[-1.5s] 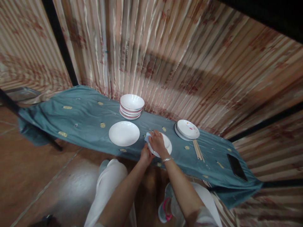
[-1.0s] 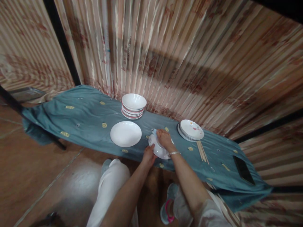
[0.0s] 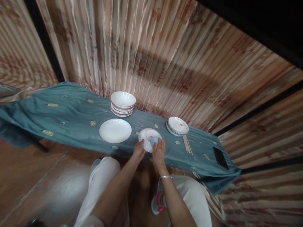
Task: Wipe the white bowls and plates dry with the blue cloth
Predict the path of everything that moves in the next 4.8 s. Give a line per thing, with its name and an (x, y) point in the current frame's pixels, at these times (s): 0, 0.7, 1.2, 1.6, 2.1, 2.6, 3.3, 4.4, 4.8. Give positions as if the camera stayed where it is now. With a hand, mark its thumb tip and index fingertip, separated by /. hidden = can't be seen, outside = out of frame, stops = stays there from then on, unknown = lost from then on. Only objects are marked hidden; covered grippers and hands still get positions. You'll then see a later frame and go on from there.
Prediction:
blue cloth: (154, 141) (145, 138) (144, 133) (147, 129) (156, 132) (158, 136) (154, 143) (144, 143) (141, 138)
right hand: (156, 143)/(159, 139) (147, 139)/(148, 134) (146, 133)/(147, 128) (149, 129)/(149, 128) (157, 133)/(157, 131) (159, 136)/(160, 134) (155, 145)/(158, 139) (146, 144)/(145, 137) (143, 141)/(141, 134)

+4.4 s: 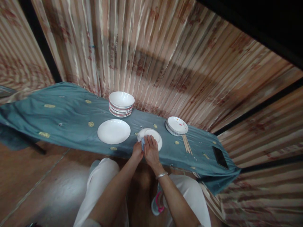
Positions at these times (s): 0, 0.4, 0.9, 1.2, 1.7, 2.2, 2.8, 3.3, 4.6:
blue cloth: (143, 143) (140, 139) (138, 134) (141, 130) (150, 131) (157, 134) (158, 145) (150, 148) hidden
left hand: (145, 140)/(144, 139) (140, 139)/(142, 137) (139, 138)/(143, 136) (142, 140)/(144, 137) (142, 140)/(144, 138) (142, 140)/(143, 137) (142, 139)/(143, 137) (142, 139)/(144, 136) (153, 152)/(158, 153)
right hand: (145, 145)/(144, 137) (143, 142)/(140, 135) (141, 133)/(139, 131) (144, 129)/(143, 129) (153, 128)/(152, 131) (160, 133)/(158, 136) (160, 144)/(161, 141) (151, 150)/(156, 143) unknown

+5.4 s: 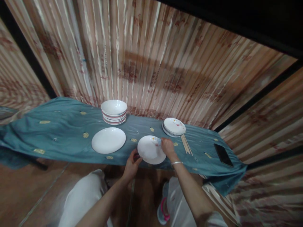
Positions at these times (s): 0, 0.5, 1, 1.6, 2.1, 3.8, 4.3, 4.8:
white plate with flower pattern: (152, 149) (152, 150) (152, 149) (152, 150) (152, 149) (175, 124) stops
blue cloth: (159, 143) (147, 138) (138, 148) (142, 160) (165, 156) hidden (173, 140) (169, 142)
left hand: (142, 157)/(138, 149) (145, 158)/(140, 150) (144, 158)/(140, 151) (140, 157)/(138, 150) (143, 154)/(138, 150) (167, 125)/(163, 123) (168, 125)/(164, 122) (166, 131)/(163, 129)
right hand: (163, 141)/(160, 142) (150, 136)/(147, 138) (139, 146)/(134, 148) (146, 164)/(140, 162) (169, 163)/(162, 159) unknown

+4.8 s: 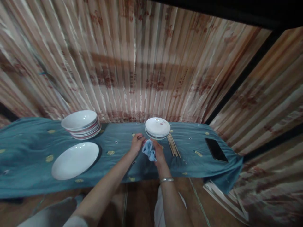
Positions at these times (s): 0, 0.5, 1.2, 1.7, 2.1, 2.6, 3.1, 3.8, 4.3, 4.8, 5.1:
plain white plate: (76, 160) (77, 161) (95, 156) (122, 151) (132, 157) stops
blue cloth: (149, 150) (111, 176) (111, 172) (140, 165) (141, 158) (141, 156) (138, 153) (126, 149) (121, 163) (126, 169) (134, 168)
left hand: (146, 137)/(142, 135) (67, 163)/(55, 158) (80, 168)/(77, 161) (111, 160)/(107, 153) (120, 162)/(118, 152) stops
right hand: (151, 140)/(149, 139) (105, 164)/(107, 158) (109, 159)/(108, 155) (139, 154)/(138, 152) (141, 153)/(141, 149) (143, 155)/(139, 151) (141, 151)/(139, 147) (125, 153)/(123, 145) (120, 162)/(116, 161) (125, 171)/(124, 169) (134, 169)/(132, 168)

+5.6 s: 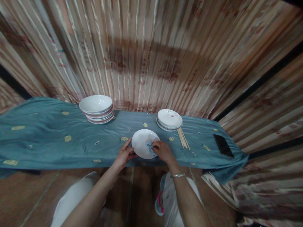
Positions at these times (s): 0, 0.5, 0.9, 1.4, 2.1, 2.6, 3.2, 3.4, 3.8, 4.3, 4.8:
blue cloth: (151, 148) (152, 140) (148, 134) (138, 135) (134, 147) (140, 156) (150, 155) (152, 151) (154, 142) (155, 140) (154, 139)
right hand: (154, 148)/(150, 148) (153, 140)/(150, 139) (147, 138)/(147, 132) (139, 139)/(136, 133) (134, 146)/(131, 147) (138, 155)/(138, 156) (154, 156)/(149, 157) (156, 152)/(152, 153) (158, 144)/(154, 145) (157, 140)/(154, 140) (156, 138)/(153, 136)

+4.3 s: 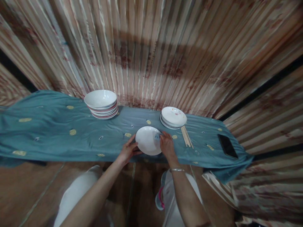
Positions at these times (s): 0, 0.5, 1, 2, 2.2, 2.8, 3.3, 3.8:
blue cloth: (158, 137) (157, 136) (157, 133) (140, 134) (138, 138) (152, 134) (154, 137) (150, 132)
right hand: (161, 137)/(157, 137) (159, 135)/(157, 133) (159, 135)/(156, 131) (145, 136)/(138, 128) (142, 137)/(135, 131) (155, 136)/(152, 131) (158, 140)/(153, 139) (151, 137)/(148, 132)

